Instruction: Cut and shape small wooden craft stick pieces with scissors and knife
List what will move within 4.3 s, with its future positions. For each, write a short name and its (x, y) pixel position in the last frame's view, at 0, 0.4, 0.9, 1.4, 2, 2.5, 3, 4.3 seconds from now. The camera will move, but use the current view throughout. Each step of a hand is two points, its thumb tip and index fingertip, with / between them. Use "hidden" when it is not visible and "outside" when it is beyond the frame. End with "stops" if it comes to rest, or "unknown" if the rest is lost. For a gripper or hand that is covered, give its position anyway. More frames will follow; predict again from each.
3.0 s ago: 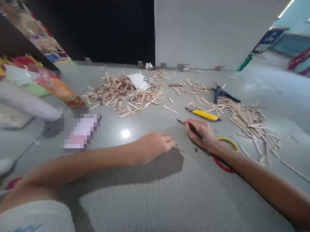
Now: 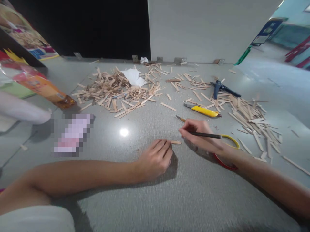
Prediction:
black pen: (202, 135) (192, 136) stops
short wooden craft stick: (175, 142) (172, 142) (170, 142) (166, 141) stops
left hand: (169, 154)/(172, 149) (171, 154)/(172, 148) (171, 156)/(171, 152) (171, 160)/(172, 156) (171, 158)/(170, 153) stops
right hand: (177, 129)/(184, 135) (166, 137)/(179, 143) stops

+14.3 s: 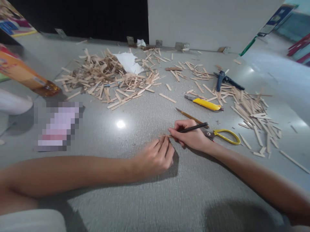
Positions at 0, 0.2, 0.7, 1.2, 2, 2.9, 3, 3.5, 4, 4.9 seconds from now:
black pen: (190, 129) (190, 129) (190, 129) (191, 129) (192, 129) (193, 128) (193, 128) (194, 128) (194, 128) (177, 125)
short wooden craft stick: (168, 137) (168, 137) (168, 137) (167, 137) (168, 137) (168, 137) (168, 137) (169, 137) (169, 137) (176, 137)
right hand: (163, 131)/(178, 138) (164, 130)/(178, 138) (165, 130)/(179, 138) (165, 131)/(178, 138) (167, 131)/(179, 138) (169, 131)/(180, 138) (170, 132)/(180, 138) (170, 132)/(181, 138) (170, 132)/(181, 138) (176, 123)/(174, 110)

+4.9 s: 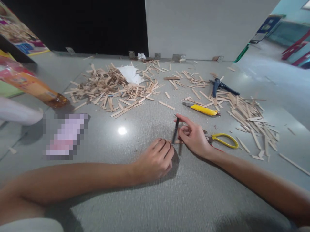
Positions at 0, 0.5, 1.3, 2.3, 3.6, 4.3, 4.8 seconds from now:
black pen: (175, 131) (160, 117) stops
yellow and black pencil: (186, 122) (186, 122) (183, 119) (184, 111) (193, 137) (192, 139) (193, 144)
left hand: (170, 157)/(172, 149) (169, 156)/(175, 147) (169, 156)/(176, 144) (168, 155)/(173, 141) (170, 156)/(177, 141) (173, 159)/(178, 144) (171, 160)/(180, 144)
right hand: (175, 129)/(173, 117) (188, 122)/(188, 123) (189, 122)/(187, 123) (183, 117)/(183, 115) (171, 133)/(179, 140) (172, 132)/(184, 144) (174, 136)/(183, 146)

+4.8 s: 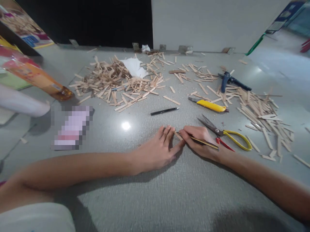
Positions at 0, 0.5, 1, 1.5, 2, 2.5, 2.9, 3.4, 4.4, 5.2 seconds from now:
yellow and black pencil: (200, 140) (200, 142) (203, 145) (204, 147) (212, 143) (203, 138) (201, 139) (201, 143) (204, 143) (203, 139)
right hand: (179, 132)/(188, 142) (180, 134)/(188, 144) (182, 137)/(188, 146) (183, 137)/(189, 148) (188, 130)/(191, 142) (181, 129)/(187, 140) (180, 131)/(187, 141) (180, 134)/(189, 145) (185, 131)/(189, 144) (181, 130)/(189, 140)

